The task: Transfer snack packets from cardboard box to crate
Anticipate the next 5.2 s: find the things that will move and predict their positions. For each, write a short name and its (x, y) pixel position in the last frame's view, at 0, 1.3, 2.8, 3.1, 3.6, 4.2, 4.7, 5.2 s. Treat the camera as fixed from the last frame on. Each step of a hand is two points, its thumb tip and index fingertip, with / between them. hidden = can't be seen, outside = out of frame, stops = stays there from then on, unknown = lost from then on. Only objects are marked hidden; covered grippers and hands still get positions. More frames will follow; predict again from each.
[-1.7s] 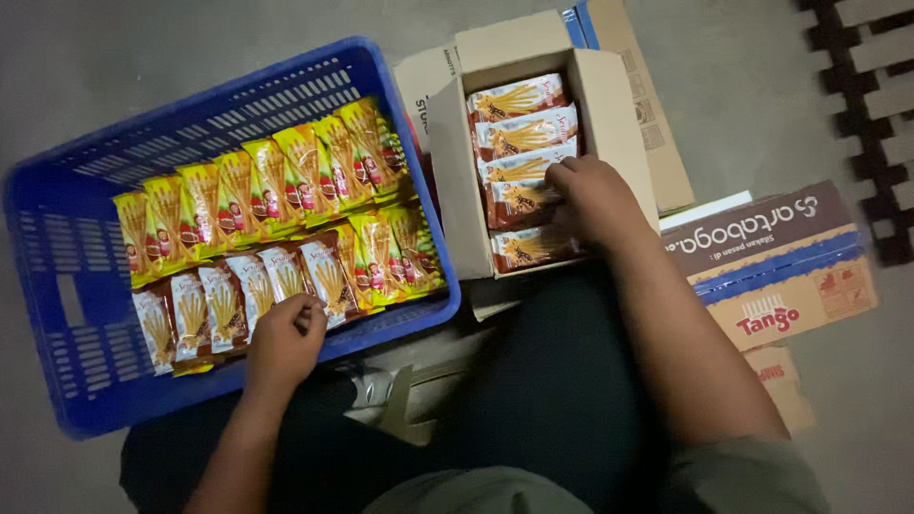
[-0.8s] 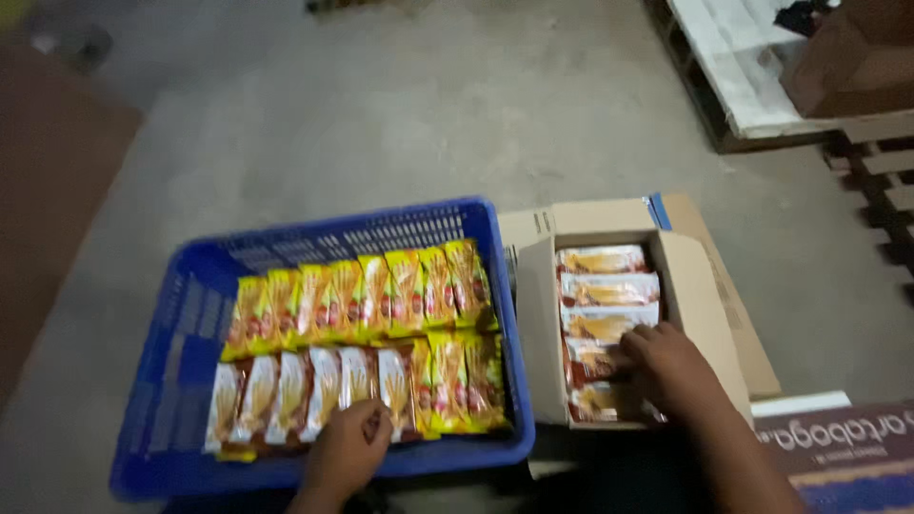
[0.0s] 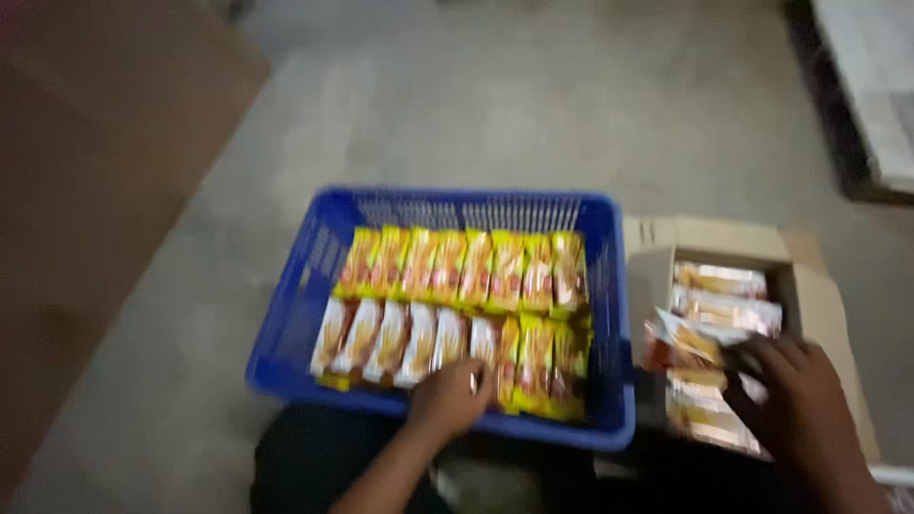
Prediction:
white and brown snack packet: (697, 344) (465, 323) (512, 350) (512, 351) (513, 361) (509, 350) (516, 353) (516, 353)
left hand: (486, 375)/(481, 386) (476, 356)/(455, 346) (506, 372)/(507, 369) (517, 381)/(504, 371) (515, 416)/(525, 340) (505, 403)/(519, 332) (499, 395)/(492, 331) (513, 381)/(510, 367)
right hand: (729, 381)/(730, 356) (577, 385)/(567, 366) (569, 388)/(572, 378) (568, 387)/(572, 371) (576, 391)/(573, 377) (569, 380)/(564, 370) (571, 383)/(568, 371) (575, 379)/(577, 368)

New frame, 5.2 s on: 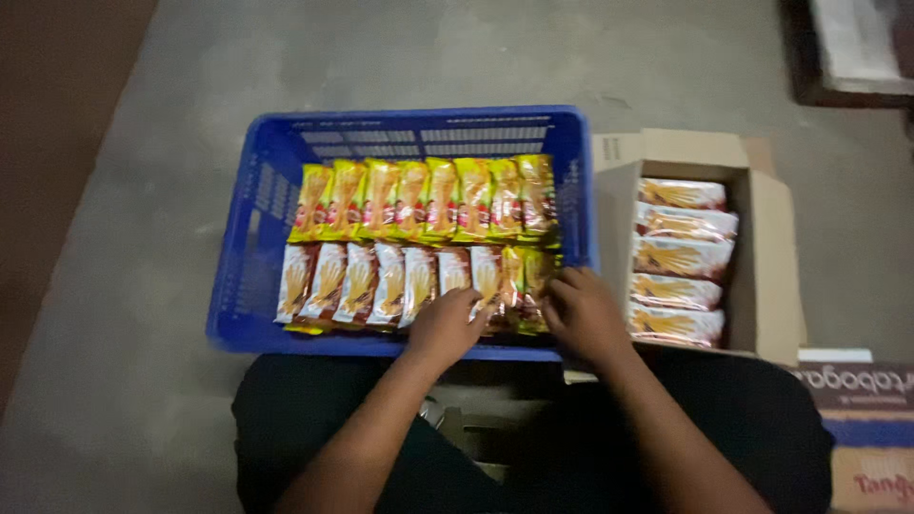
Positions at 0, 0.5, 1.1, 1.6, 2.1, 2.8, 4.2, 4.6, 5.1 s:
white and brown snack packet: (681, 258) (681, 258) (673, 258) (669, 257) (700, 267) (592, 324) (508, 271) (520, 274) (521, 285)
left hand: (487, 313)/(483, 300) (498, 317)/(492, 324) (493, 312)/(491, 319) (488, 312)/(488, 318) (491, 313)/(492, 319) (497, 325)/(501, 316) (521, 288)/(511, 288) (533, 292)/(518, 297) (523, 309)/(516, 300)
right hand: (546, 306)/(548, 295) (653, 275)/(652, 259) (715, 282)/(704, 252) (702, 277)/(701, 252) (716, 296)/(722, 273) (635, 351)/(630, 321) (584, 312)/(593, 267) (580, 315)/(576, 266) (581, 312)/(576, 264)

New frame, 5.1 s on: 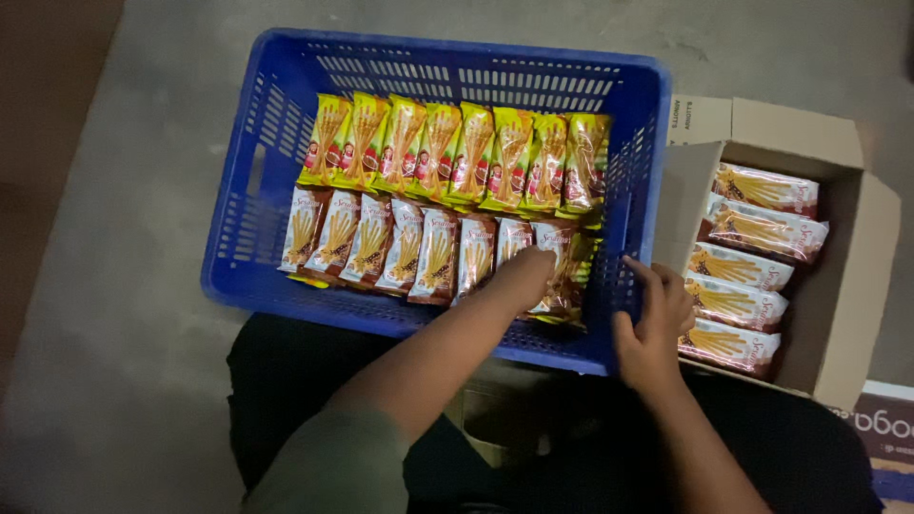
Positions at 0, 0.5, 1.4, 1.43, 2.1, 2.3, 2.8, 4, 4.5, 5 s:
white and brown snack packet: (764, 228) (764, 228) (764, 228) (764, 228) (764, 228) (764, 228) (752, 225) (755, 256) (587, 348) (571, 288)
left hand: (550, 290)/(543, 280) (555, 312)/(557, 244) (549, 303)/(548, 242) (549, 298)/(545, 245) (547, 312)/(540, 311) (545, 307)/(541, 314) (540, 302)/(533, 314) (539, 296)/(534, 293) (566, 376)/(573, 335) (541, 331)/(541, 314)
right hand: (620, 316)/(626, 260) (622, 319)/(621, 261) (620, 315)/(623, 258) (620, 315)/(623, 257) (633, 317)/(638, 268) (729, 287)/(731, 256) (783, 259)/(798, 210) (792, 299)/(811, 265) (634, 384)/(627, 344) (697, 346)/(703, 323)

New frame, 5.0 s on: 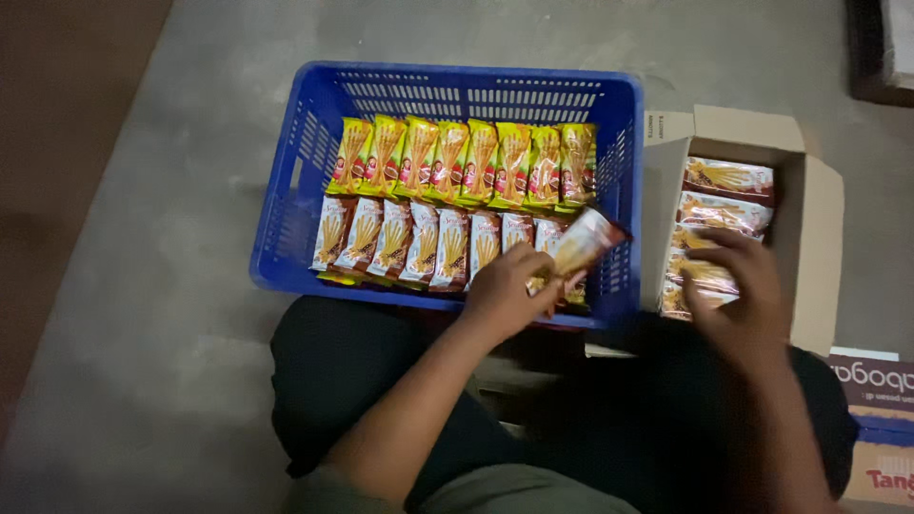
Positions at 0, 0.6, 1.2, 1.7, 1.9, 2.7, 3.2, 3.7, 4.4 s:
left hand: (557, 284)/(555, 272) (596, 263)/(583, 260) (591, 292)/(584, 265) (575, 283)/(591, 247) (577, 291)/(595, 253) (587, 287)/(587, 254) (592, 267)/(587, 252) (596, 291)/(587, 291) (585, 285)/(584, 295)
right hand: (685, 281)/(687, 260) (710, 271)/(706, 259) (702, 273)/(699, 261) (701, 275)/(696, 261) (699, 274)/(694, 260) (700, 273)/(700, 260) (701, 271)/(700, 261) (737, 254)/(735, 241) (758, 190)/(763, 166)

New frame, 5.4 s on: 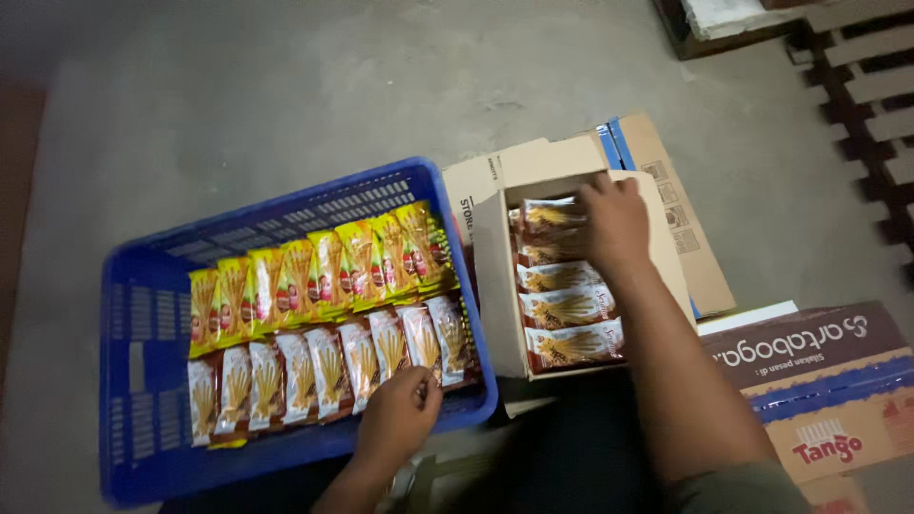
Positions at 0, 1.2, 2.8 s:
white and brown snack packet: (560, 214) (259, 399) (182, 313)
left hand: (432, 382)/(433, 396) (256, 444)/(246, 432) (201, 330)/(188, 314)
right hand: (596, 223)/(579, 200) (373, 405)/(342, 381) (468, 369)/(463, 352)

